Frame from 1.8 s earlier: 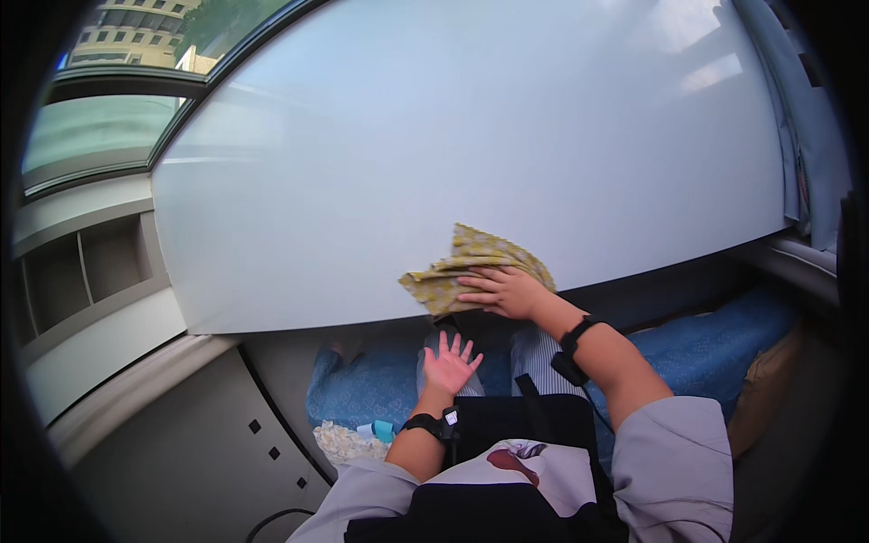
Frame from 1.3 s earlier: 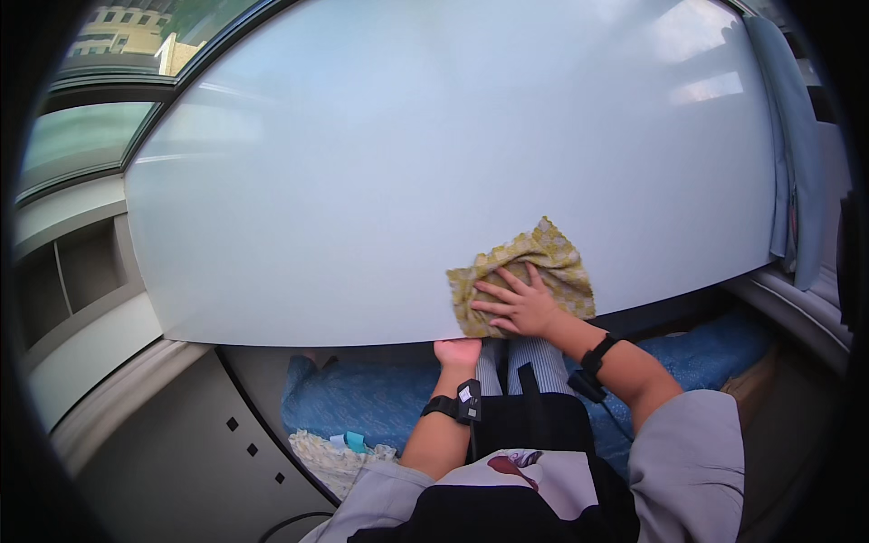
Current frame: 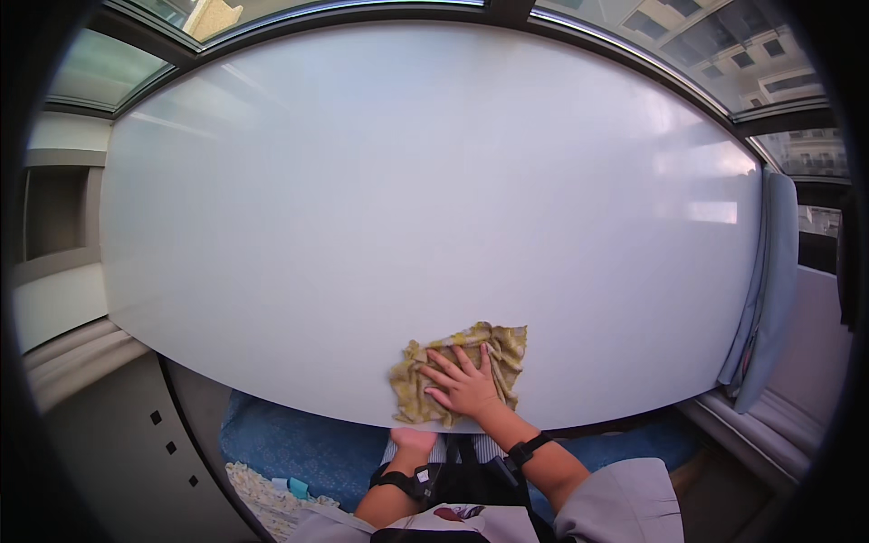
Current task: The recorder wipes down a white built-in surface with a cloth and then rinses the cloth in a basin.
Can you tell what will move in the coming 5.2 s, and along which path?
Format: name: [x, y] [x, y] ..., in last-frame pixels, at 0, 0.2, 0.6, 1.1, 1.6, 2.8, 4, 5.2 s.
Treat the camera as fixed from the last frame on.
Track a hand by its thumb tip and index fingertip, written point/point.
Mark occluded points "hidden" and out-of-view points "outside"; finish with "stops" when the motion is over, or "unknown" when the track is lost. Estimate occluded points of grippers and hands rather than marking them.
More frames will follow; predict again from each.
yellow checkered cloth: [459, 372] [448, 232] [448, 99] [528, 91] [534, 208] [534, 311] [703, 326] [632, 399]
left hand: [395, 407]/[408, 388] [402, 408]/[416, 392] [404, 410]/[419, 394] [393, 420]/[406, 402] [437, 407]/[424, 399] [380, 407]/[396, 394] [478, 419]/[494, 400] [466, 400]/[477, 385]
right hand: [428, 378]/[421, 353] [429, 234]/[428, 200] [431, 82]/[433, 56] [522, 77]/[525, 53] [506, 221]/[512, 190] [486, 298]/[507, 271] [696, 318]/[709, 308] [658, 377]/[655, 365]

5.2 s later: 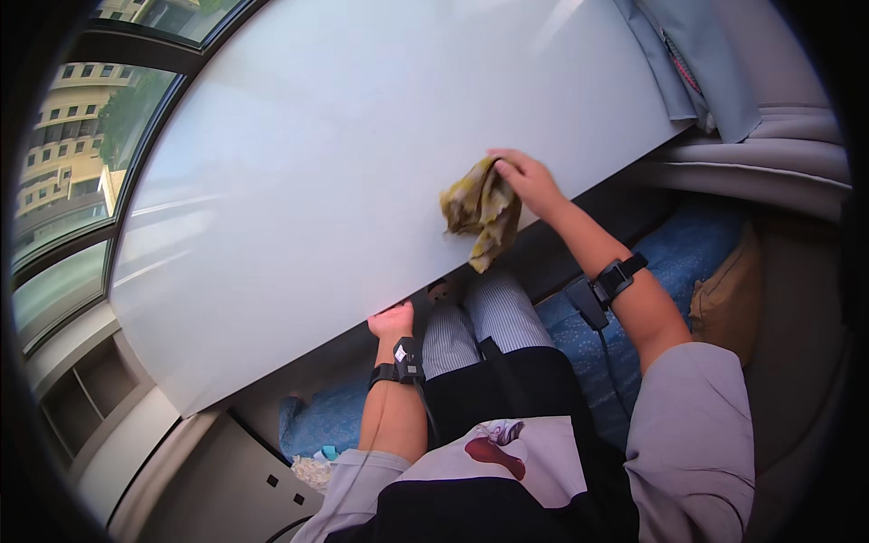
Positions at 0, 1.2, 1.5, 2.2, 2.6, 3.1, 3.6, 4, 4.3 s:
yellow checkered cloth: [482, 210] [573, 115] [335, 168] [409, 6] outside [257, 97] [373, 169] [324, 1] [360, 97]
left hand: [365, 303]/[373, 285] [416, 284]/[414, 274] [448, 290]/[440, 289] [391, 291]/[398, 271] [395, 293]/[400, 271] [394, 292]/[396, 268] [399, 296]/[401, 272] [403, 294]/[405, 272] [397, 292]/[398, 269]
right hand: [491, 167]/[487, 158] [565, 100]/[583, 79] [337, 183]/[319, 160] outside outside [253, 101]/[235, 96] [386, 162]/[355, 174] outside [359, 98]/[337, 85]

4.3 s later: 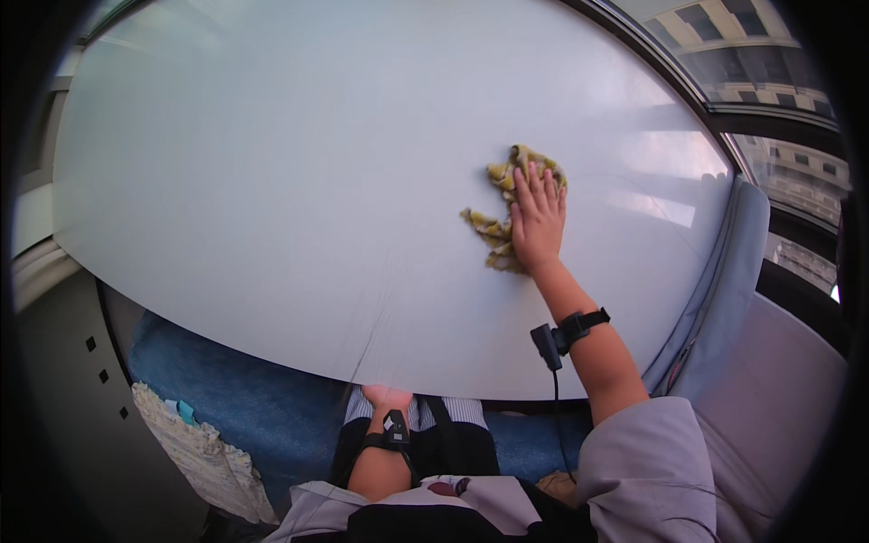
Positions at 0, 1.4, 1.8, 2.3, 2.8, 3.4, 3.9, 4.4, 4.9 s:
yellow checkered cloth: [520, 204] [626, 206] [623, 114] [602, 80] [529, 328] [606, 192] [646, 123] [646, 186] [526, 387]
left hand: [368, 356]/[383, 336] [482, 367]/[495, 351] [473, 382]/[484, 364] [476, 383]/[486, 365] [478, 376]/[491, 358] [474, 378]/[486, 360] [470, 381]/[481, 365] [473, 378]/[485, 360] [468, 369]/[480, 355]
right hand: [517, 201]/[518, 168] [624, 192]/[635, 168] [634, 98]/[643, 83] [609, 63]/[619, 49] [535, 338]/[517, 323] [607, 187]/[597, 164] [654, 102]/[653, 84] [651, 176]/[656, 156] [533, 392]/[523, 383]

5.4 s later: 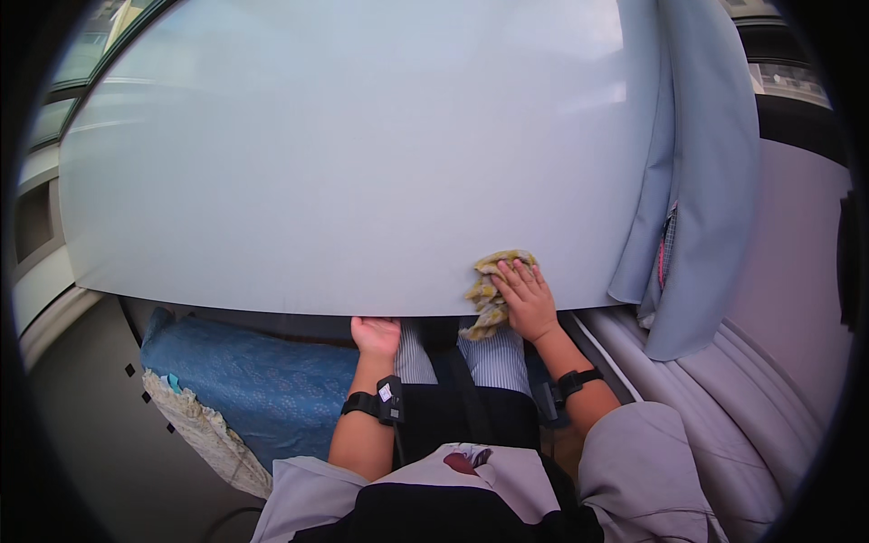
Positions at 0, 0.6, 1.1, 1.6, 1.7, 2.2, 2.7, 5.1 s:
yellow checkered cloth: [500, 289] [503, 139] [500, 279] [573, 111] [569, 46] outside [515, 29] [558, 55]
left hand: [357, 302]/[368, 288] [412, 318]/[429, 300] [415, 319]/[429, 299] [425, 294]/[436, 272] [424, 299]/[435, 277] [425, 307]/[437, 286] unknown
right hand: [509, 296]/[492, 275] [515, 70]/[512, 42] [491, 296]/[466, 286] [571, 85]/[573, 57] [566, 17]/outside outside [507, 36]/[485, 14] [552, 53]/[532, 27]

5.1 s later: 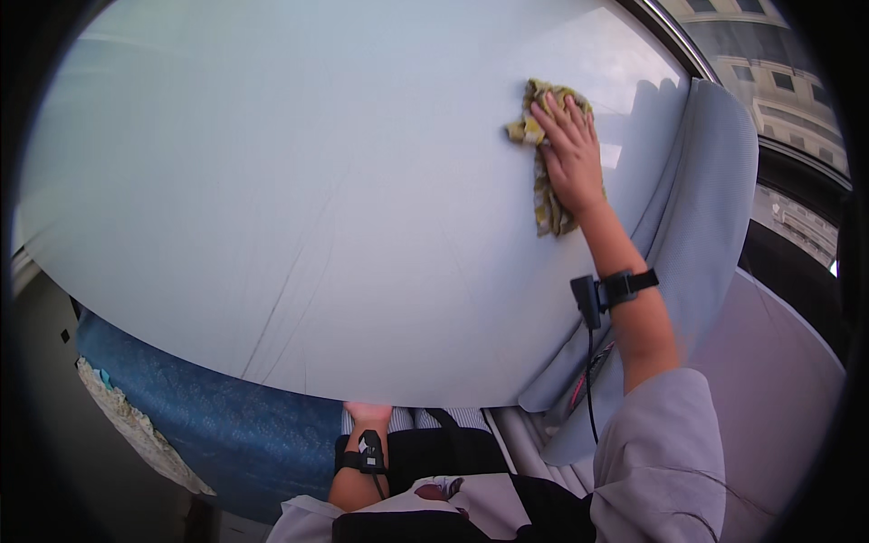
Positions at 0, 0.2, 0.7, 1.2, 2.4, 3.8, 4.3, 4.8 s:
yellow checkered cloth: [553, 149] [483, 356] [530, 320] [524, 418] [646, 386] [616, 338] [632, 299] [696, 185]
folded blue-gray mat: [693, 238] [693, 238] [693, 238] [693, 238] [665, 312] [335, 179] stops
left hand: [346, 372]/[361, 353] [346, 363]/[360, 345] [325, 358]/[341, 347] [279, 339]/[285, 329] [634, 319]/[607, 297] [470, 422]/[477, 426] [418, 383]/[410, 377] [414, 387]/[418, 397]
right hand: [546, 143]/[534, 107] [473, 362]/[453, 346] [525, 316]/[533, 292] [566, 396]/[552, 381] [664, 360]/[643, 354] [633, 339]/[627, 326] [617, 299]/[640, 282] [698, 174]/[704, 183]

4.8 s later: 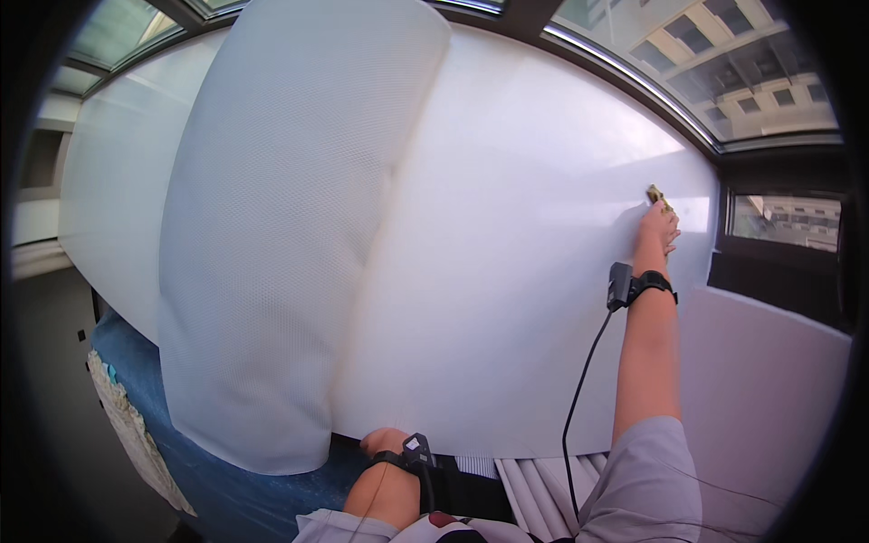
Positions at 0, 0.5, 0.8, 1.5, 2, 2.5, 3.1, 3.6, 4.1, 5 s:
yellow checkered cloth: [660, 210] [548, 77] [481, 144] [552, 90] [400, 293] [487, 418] [599, 191] [486, 424] [632, 225] [662, 277]
left hand: [370, 426]/[375, 437] [371, 440]/[380, 448] [367, 445]/[377, 449] [374, 427]/[391, 424] [368, 425]/[376, 417] [376, 428]/[389, 409] [435, 439]/[429, 438] [414, 428]/[413, 426] [423, 442]/[416, 443] [414, 436]/[409, 431]
right hand: [658, 198]/[670, 208] [527, 58]/[540, 49] [444, 171]/[440, 138] [516, 87]/[515, 66] [388, 317]/[358, 301] [485, 440]/[461, 440] [540, 186]/[540, 155] [499, 433]/[474, 439] [629, 249]/[631, 224] [665, 284]/[671, 263]

